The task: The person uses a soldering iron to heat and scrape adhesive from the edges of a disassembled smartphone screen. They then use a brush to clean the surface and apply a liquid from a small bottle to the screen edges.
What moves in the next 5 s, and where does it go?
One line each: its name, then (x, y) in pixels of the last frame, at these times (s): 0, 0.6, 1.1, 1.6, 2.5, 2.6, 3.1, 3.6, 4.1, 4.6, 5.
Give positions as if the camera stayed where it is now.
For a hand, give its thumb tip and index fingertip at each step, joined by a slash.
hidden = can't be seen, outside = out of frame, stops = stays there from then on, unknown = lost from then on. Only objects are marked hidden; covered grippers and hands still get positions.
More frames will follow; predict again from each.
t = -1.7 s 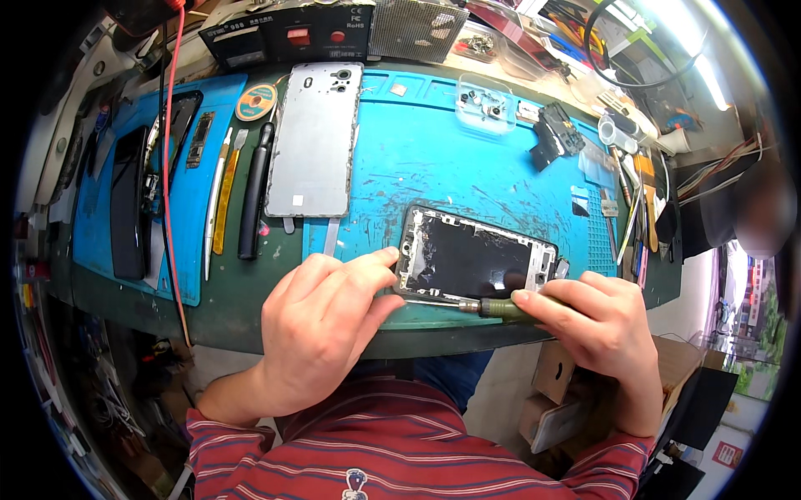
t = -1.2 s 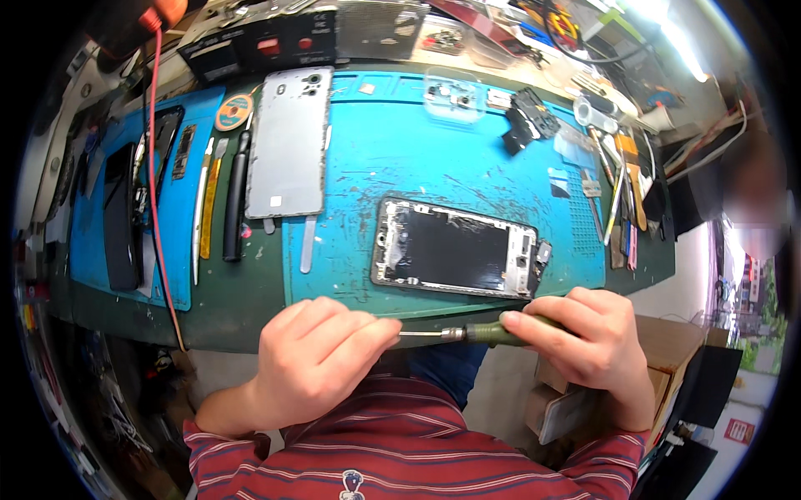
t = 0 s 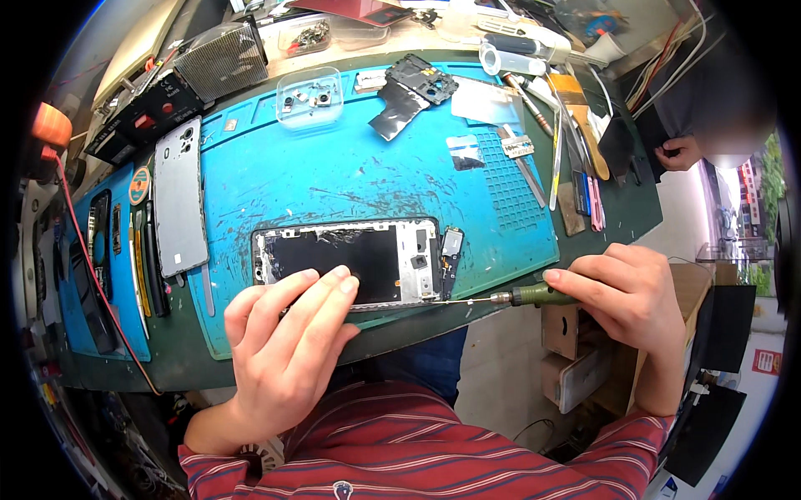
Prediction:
green-handled electric tool with metal tip: (534, 295) (526, 295) (519, 297) (518, 294) (516, 294) (507, 296) (503, 293) (497, 291) (492, 294) (485, 285) (478, 282)
left hand: (352, 332)/(351, 290) (347, 323)/(342, 279) (347, 321)/(343, 279) (348, 322)/(344, 277) (346, 322)/(343, 277) (346, 320)/(344, 278) (339, 316)/(346, 276) (323, 315)/(340, 272) (310, 312)/(327, 256) (291, 306)/(286, 236) (292, 301)/(280, 233)
right hand: (580, 298)/(554, 275) (571, 293)/(543, 274) (576, 295)/(539, 272) (574, 295)/(532, 271) (566, 293)/(526, 271) (559, 292)/(526, 272) (552, 293)/(517, 273) (548, 293)/(505, 270) (542, 289)/(503, 272) (544, 286)/(495, 257) (541, 283)/(492, 255)

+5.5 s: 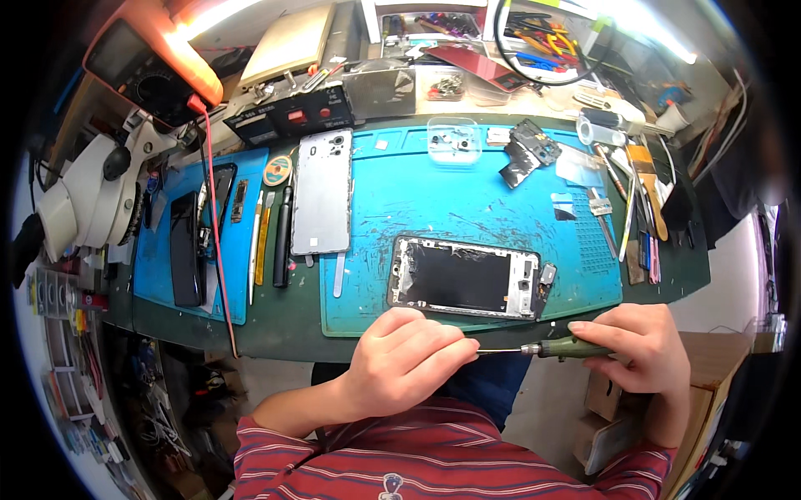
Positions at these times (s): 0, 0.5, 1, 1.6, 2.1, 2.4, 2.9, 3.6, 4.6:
green-handled electric tool with metal tip: (559, 347) (533, 405) (529, 421) (504, 351) (466, 335) (462, 337) (475, 344) (562, 371) (616, 285)
pink smartphone with black screen: (677, 206) (677, 206) (677, 206) (677, 206) (709, 208) (675, 217) stops
left hand: (465, 359)/(471, 340) (456, 385)/(463, 387) (397, 358)/(393, 360) (518, 371)/(522, 367) (474, 344)/(478, 348) (471, 344)/(473, 348) (486, 359)/(486, 354) (512, 424)/(549, 381) (436, 316)/(460, 242)
right hand: (591, 365)/(575, 327) (545, 432)/(546, 390) (563, 433)/(558, 402) (658, 251)/(683, 228) (723, 243)/(715, 236) (700, 251)/(693, 254) (691, 232)/(692, 231) (569, 400)/(573, 358) (603, 321)/(618, 269)

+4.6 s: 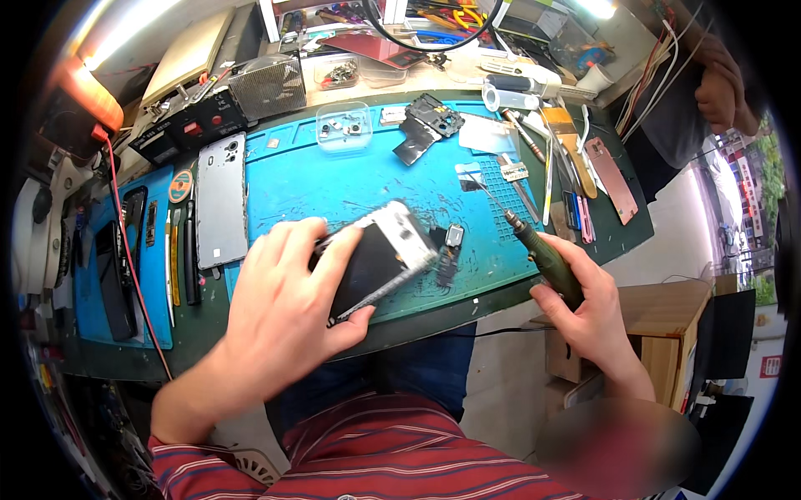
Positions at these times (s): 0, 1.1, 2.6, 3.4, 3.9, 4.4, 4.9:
disassembled smartphone frame: (365, 264) (371, 283) (379, 282) (373, 283) (360, 292) (360, 292) (366, 287)
green-handled electric tool with metal tip: (541, 252) (479, 279) (445, 257) (483, 280) (497, 395) (573, 327) (559, 321)
left hand: (348, 312)/(355, 231) (389, 340)/(357, 260) (395, 340)/(363, 263) (388, 325)/(352, 254) (366, 395)/(377, 394) (396, 441)/(386, 438) (387, 331)/(358, 242)
right hand: (533, 291)/(540, 235) (524, 322)/(492, 274) (487, 305)/(454, 247) (522, 313)/(493, 268) (537, 399)/(496, 393) (582, 352)/(581, 320) (573, 344)/(568, 308)

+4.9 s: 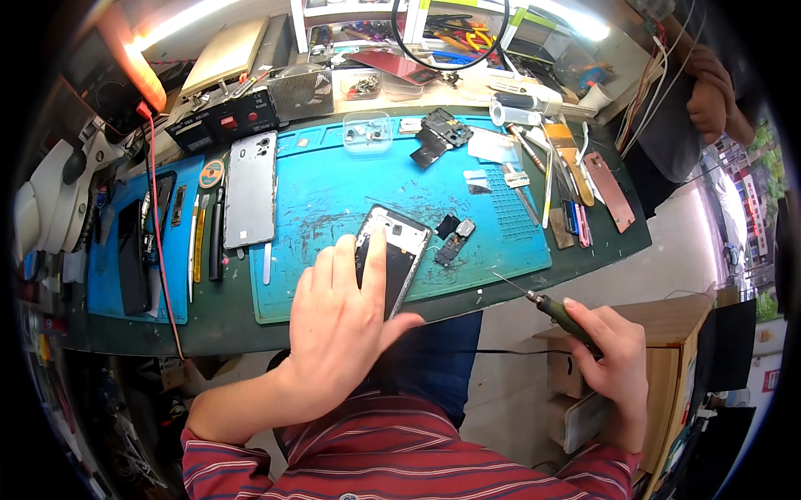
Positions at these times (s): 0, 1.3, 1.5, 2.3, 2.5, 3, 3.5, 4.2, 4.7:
disassembled smartphone frame: (382, 275) (370, 272) (371, 273) (372, 273) (372, 273) (372, 273) (371, 271) (369, 271) (362, 273)
green-handled electric tool with metal tip: (559, 316) (516, 248) (516, 253) (519, 253) (518, 258) (521, 269) (522, 291) (513, 306) (477, 304)
left hand: (398, 319)/(379, 232) (355, 324)/(366, 228) (354, 324)/(365, 228) unknown
right hand: (573, 340)/(567, 301) (560, 252)/(527, 235) (563, 256)/(529, 239) (557, 261)/(528, 242) (558, 264)/(528, 245) (570, 277)/(525, 256) (575, 298)/(526, 280) (557, 313)/(515, 295) (524, 311)/(487, 293)

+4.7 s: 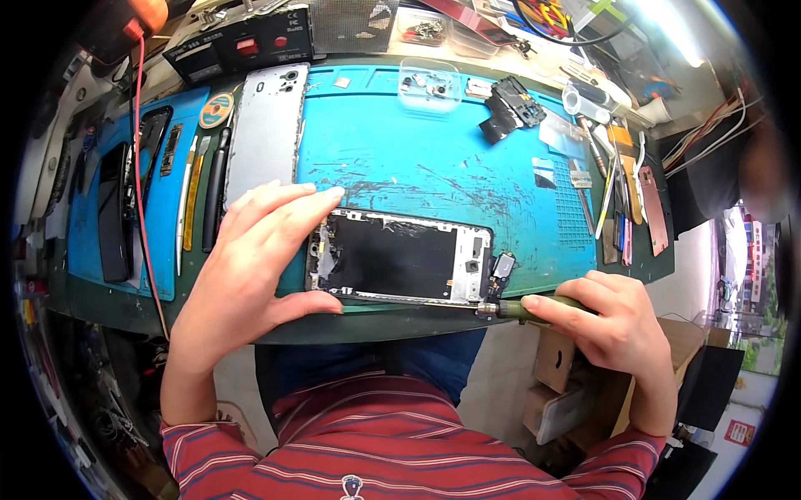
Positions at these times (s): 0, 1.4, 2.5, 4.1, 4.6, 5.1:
disassembled smartphone frame: (398, 259) (391, 255) (418, 233) stops
green-handled electric tool with metal tip: (517, 309) (427, 305) (533, 333) (447, 350) (456, 351) (450, 349)
small black circuit board with silver module: (499, 276) (499, 276) (519, 248) (526, 214) stops
left hand: (331, 313)/(333, 197) (315, 317)/(313, 203) (372, 279)/(380, 169) (352, 305)/(324, 213) (354, 311)/(339, 231) (366, 318)/(339, 225)
right hand: (561, 324)/(533, 303) (496, 328)/(429, 290) (545, 365)/(550, 330) (496, 391)/(460, 348) (496, 388)/(476, 347) (480, 386)/(474, 348)

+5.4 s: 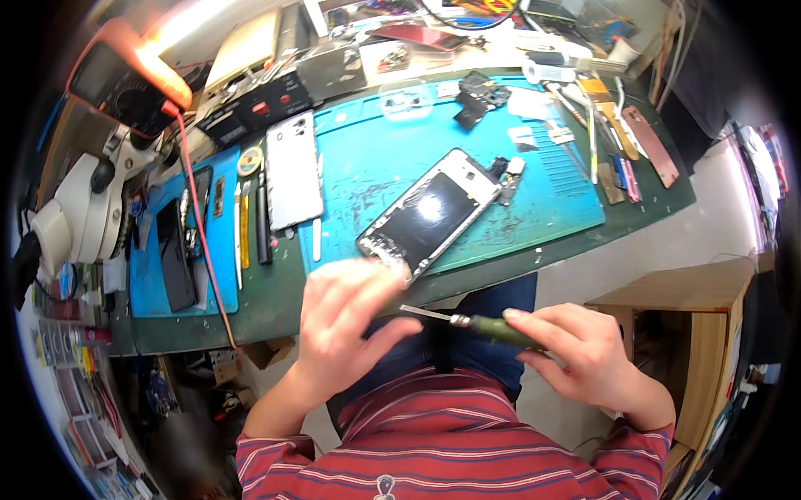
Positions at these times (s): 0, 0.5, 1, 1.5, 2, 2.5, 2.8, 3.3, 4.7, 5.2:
green-handled electric tool with metal tip: (493, 329) (427, 359) (280, 366) hidden hidden hidden hidden hidden hidden hidden
wooden-handled flat brush: (608, 112) (608, 112) (608, 112) (608, 112) (608, 112) (608, 112) (608, 112) (596, 129) (552, 118) (552, 118)
white curved-handle brush: (621, 94) (621, 94) (621, 94) (621, 94) (619, 92) (617, 96) (609, 95) hidden (563, 91) (563, 91)
blue plastic pry tool: hidden hidden hidden (642, 148) hidden hidden hidden (613, 145) (452, 242) (406, 241)
left hand: (412, 322)/(396, 270) (341, 354)/(322, 356) (226, 382)/(231, 375) (135, 331)/(125, 324) (134, 306)/(120, 301) (191, 306)/(179, 286) (242, 301)/(235, 283) (251, 301)/(246, 279) (336, 274)/(349, 223) (328, 274)/(345, 218)
right hand: (526, 357)/(507, 315) (469, 372)/(437, 348) (331, 394)/(281, 354) (577, 149)/(572, 134) (612, 94)/(616, 92) (615, 114)/(615, 118) (609, 84)/(613, 90) (593, 108)/(607, 112) (512, 235)/(447, 214) (468, 229)/(406, 235)

